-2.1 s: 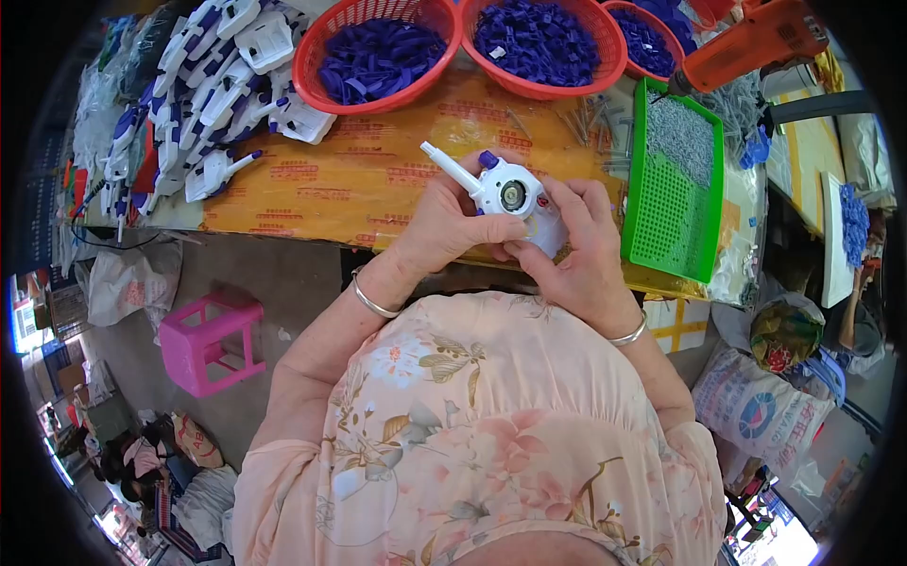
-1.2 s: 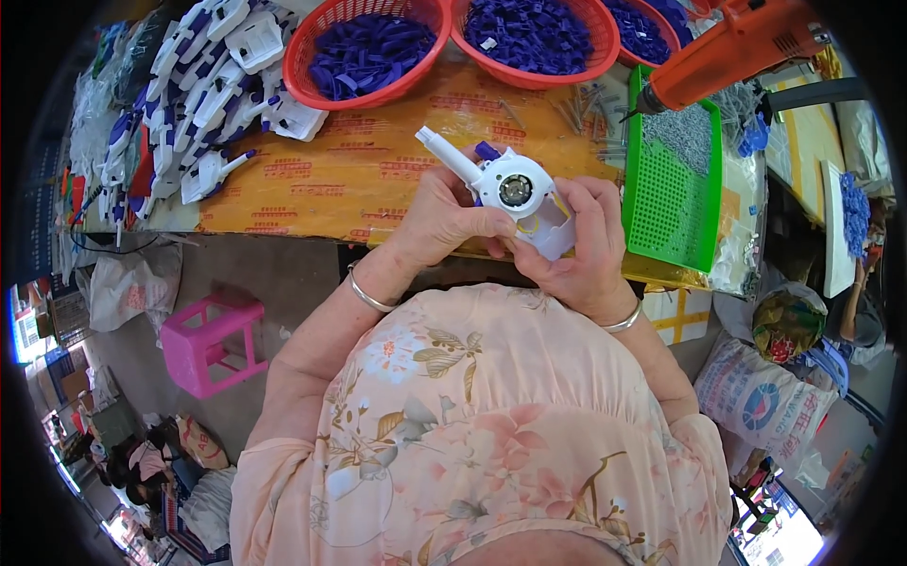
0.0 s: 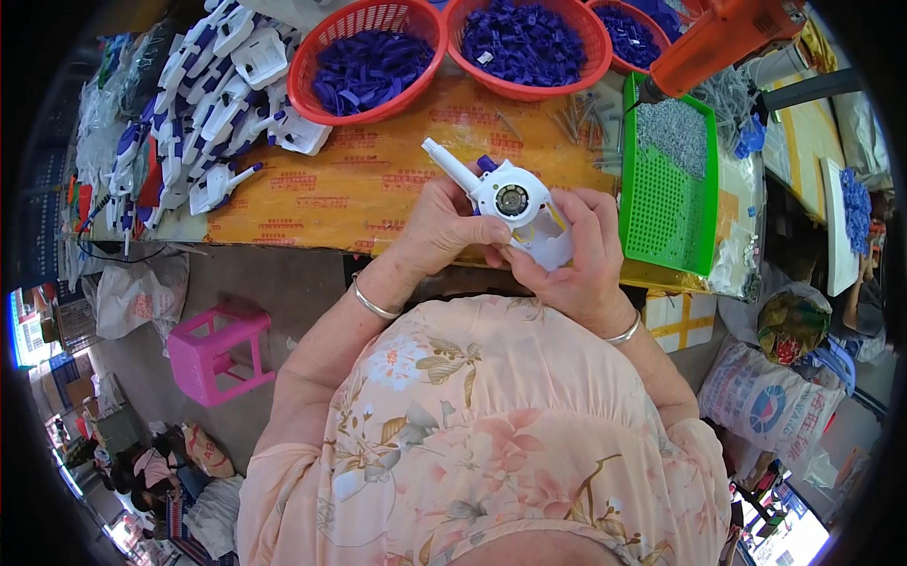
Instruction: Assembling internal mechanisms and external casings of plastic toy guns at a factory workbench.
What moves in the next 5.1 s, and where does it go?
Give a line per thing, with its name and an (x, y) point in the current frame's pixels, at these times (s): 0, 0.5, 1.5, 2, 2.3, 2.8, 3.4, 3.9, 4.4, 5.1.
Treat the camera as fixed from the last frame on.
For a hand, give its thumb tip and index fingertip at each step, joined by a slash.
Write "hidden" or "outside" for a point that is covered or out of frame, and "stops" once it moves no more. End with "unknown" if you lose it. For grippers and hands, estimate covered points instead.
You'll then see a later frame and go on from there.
left hand: (511, 229)/(513, 186) (511, 230)/(516, 193) (507, 240)/(512, 179) (506, 235)/(509, 174) (506, 236)/(511, 178) (507, 238)/(509, 183) (508, 236)/(507, 178) (505, 236)/(505, 171) (507, 250)/(504, 168) (510, 247)/(505, 171)
right hand: (523, 246)/(559, 197) (521, 245)/(554, 197) (517, 253)/(548, 196) (518, 253)/(545, 191) (521, 246)/(556, 192) (515, 247)/(555, 196) (516, 251)/(545, 192) stops

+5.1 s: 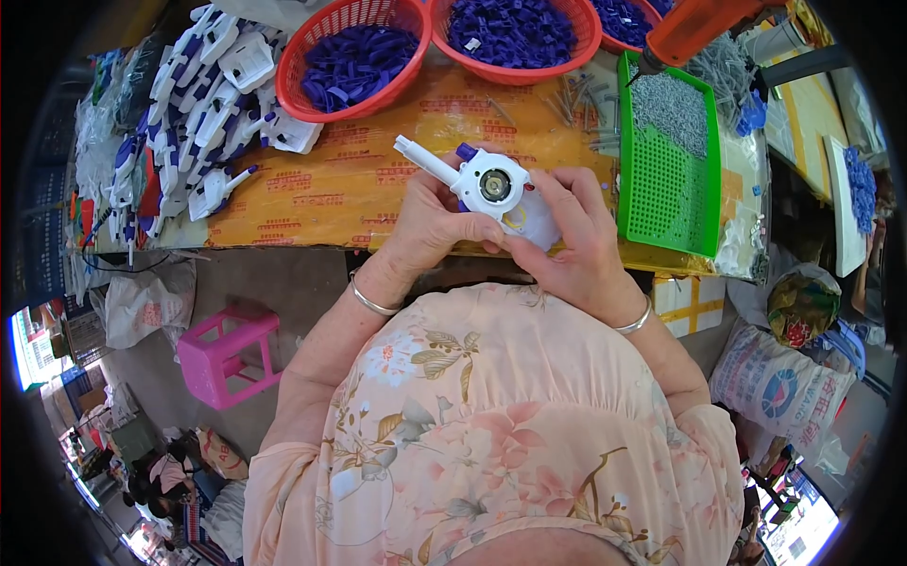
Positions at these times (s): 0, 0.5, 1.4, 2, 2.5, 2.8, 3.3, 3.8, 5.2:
white toy casing half with circuit board: (514, 211) (512, 205) (514, 202) (514, 208) (514, 208) (513, 206) (515, 201) (504, 181) (508, 194)
purple plastic trigger piece: (462, 205) (463, 202) (464, 197) (463, 202) hidden hidden hidden hidden (483, 200)
left hand: (506, 235)/(499, 158) (502, 221)/(493, 145) (499, 210)/(500, 174) (503, 220)/(503, 177) (502, 221)/(499, 158) (499, 211)/(501, 157) (509, 220)/(501, 150) (513, 228)/(503, 151) (468, 179)/(491, 161)

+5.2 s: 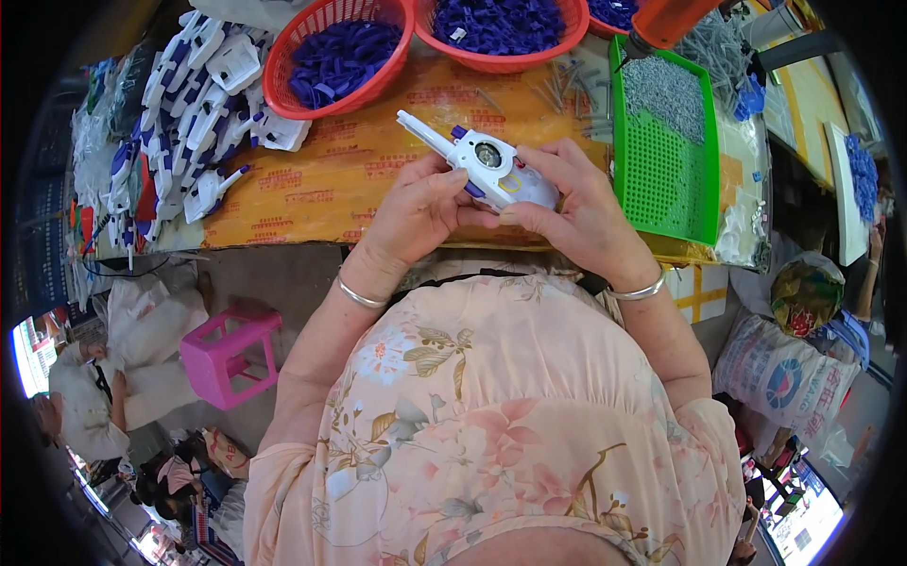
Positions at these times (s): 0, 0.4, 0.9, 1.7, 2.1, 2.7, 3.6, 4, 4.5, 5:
white toy casing half with speaker: (492, 161) (490, 161) (470, 158) (460, 188) (472, 188) (460, 159) (453, 147) (451, 154) stops
white toy casing half with circuit board: (499, 183) (503, 181) (485, 162) (466, 165) (474, 166) (469, 170) (455, 167) (456, 171) (464, 172) (454, 171)
purple plastic trigger piece: (473, 190) hidden hidden hidden hidden (433, 192) (429, 175) (428, 179) (435, 191) hidden
left hand: (457, 169)/(481, 151) (478, 172)/(489, 154) (470, 183)/(467, 145) (461, 211)/(445, 147) (457, 204)/(452, 147) (431, 151)/(454, 152) (426, 132)/(446, 141) (436, 139)/(449, 149) (448, 150)/(454, 152) (424, 158)/(446, 147)
right hand: (515, 213)/(518, 149) (508, 222)/(514, 154) (525, 201)/(523, 179) (515, 207)/(506, 175) (521, 201)/(515, 172) (534, 158)/(512, 177) (503, 149)/(491, 161) (505, 153)/(489, 165) (503, 174)/(488, 171) (473, 205)/(484, 167)

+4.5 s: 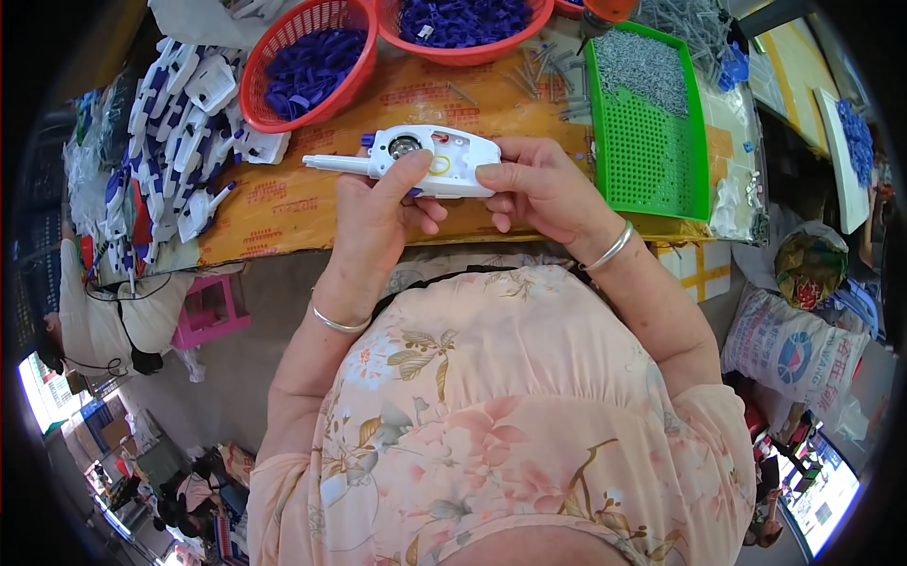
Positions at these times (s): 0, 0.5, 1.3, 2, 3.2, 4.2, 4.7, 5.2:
white toy casing half with speaker: (427, 157) (426, 154) (425, 179) (436, 181) (462, 140) (456, 150) (457, 143) (459, 162)
white toy casing half with circuit board: (441, 170) (431, 169) (430, 158) (457, 196) (413, 174) (435, 180) (424, 179) (431, 175)
purple plastic trigger piece: (414, 191) hidden hidden (405, 209) (399, 186) (402, 195) (394, 188) (403, 187)
left hand: (421, 149)/(430, 150) (400, 159)/(423, 146) (424, 206)/(406, 159) (461, 219)/(435, 134) (452, 185)/(418, 133) (459, 191)/(446, 146) (446, 182)/(438, 153) (456, 187)/(439, 140)
right hand: (480, 167)/(466, 166) (451, 202)/(459, 162) (483, 203)/(481, 160) (466, 231)/(464, 154) (470, 195)/(486, 123) (481, 151)/(470, 139) (476, 192)/(444, 175) (466, 197)/(458, 151)

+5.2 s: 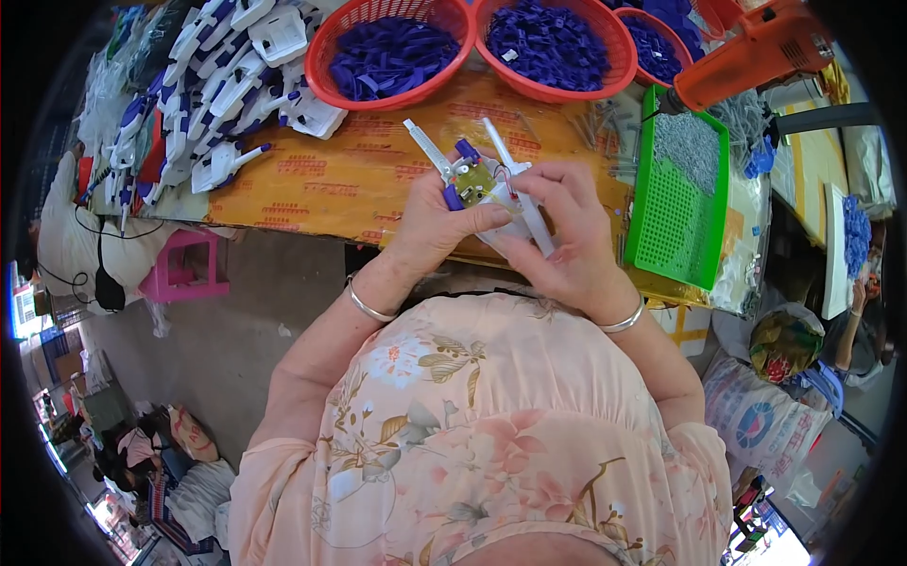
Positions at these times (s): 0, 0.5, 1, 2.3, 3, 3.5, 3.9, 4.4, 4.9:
white toy casing half with speaker: (522, 191) (508, 144) (512, 140) (513, 139) (548, 198) (540, 192) (550, 176) stops
white toy casing half with circuit board: (483, 194) (477, 193) (478, 190) (476, 184) (499, 204) (494, 196) (499, 189) (503, 198) (499, 201)
purple plastic trigger piece: (453, 198) (473, 210) (476, 206) (471, 199) (464, 202) (448, 198) (446, 188) (456, 188) (460, 188)
left hand: (506, 213)/(498, 162) (514, 230)/(513, 165) (513, 227)/(518, 179) (507, 219)/(510, 172) (510, 232)/(512, 164) (499, 223)/(503, 156) (496, 213)/(505, 140) (502, 200)/(514, 166) (515, 200)/(522, 182)
right hand: (518, 225)/(525, 181) (493, 199)/(484, 185) (493, 202)/(489, 192) (489, 201)/(488, 197) (540, 252)/(578, 188) (532, 250)/(550, 200) (545, 239)/(537, 214) (538, 251)/(564, 164) (551, 261)/(552, 166)

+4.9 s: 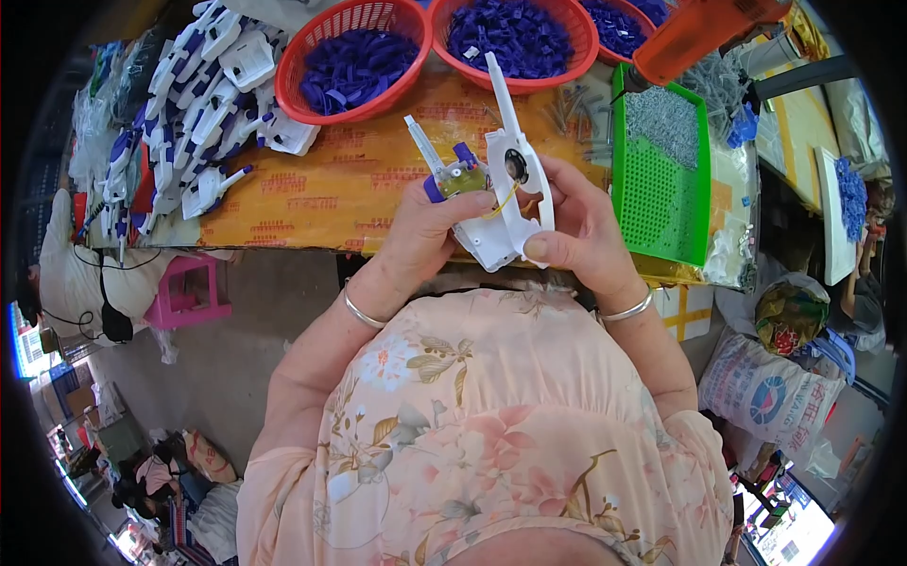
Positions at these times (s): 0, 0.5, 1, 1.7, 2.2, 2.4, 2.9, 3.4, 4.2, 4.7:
white toy casing half with speaker: (522, 173) (498, 179) (471, 184) (475, 182) (510, 162) (512, 162) (510, 162) (508, 166) (505, 166) hidden
white toy casing half with circuit board: (473, 198) (458, 188) (475, 204) (481, 201) (489, 179) (489, 180) (488, 179) (485, 180) (492, 187) hidden
purple plastic trigger piece: (434, 190) (424, 190) (425, 190) (423, 189) (433, 199) (444, 190) (450, 192) (468, 191) stops
left hand: (488, 195)/(495, 176) (479, 179)/(483, 164) (470, 183)/(479, 166) (464, 182)/(474, 163) (444, 192)/(459, 175) (451, 203)/(459, 180) (452, 197)/(457, 179) (457, 189)/(457, 170) (470, 188)/(459, 176) (473, 188)/(454, 177)
right hand: (525, 252)/(521, 158) (497, 241)/(513, 169) (479, 234)/(503, 167) (480, 234)/(508, 164) (504, 218)/(537, 154) stops

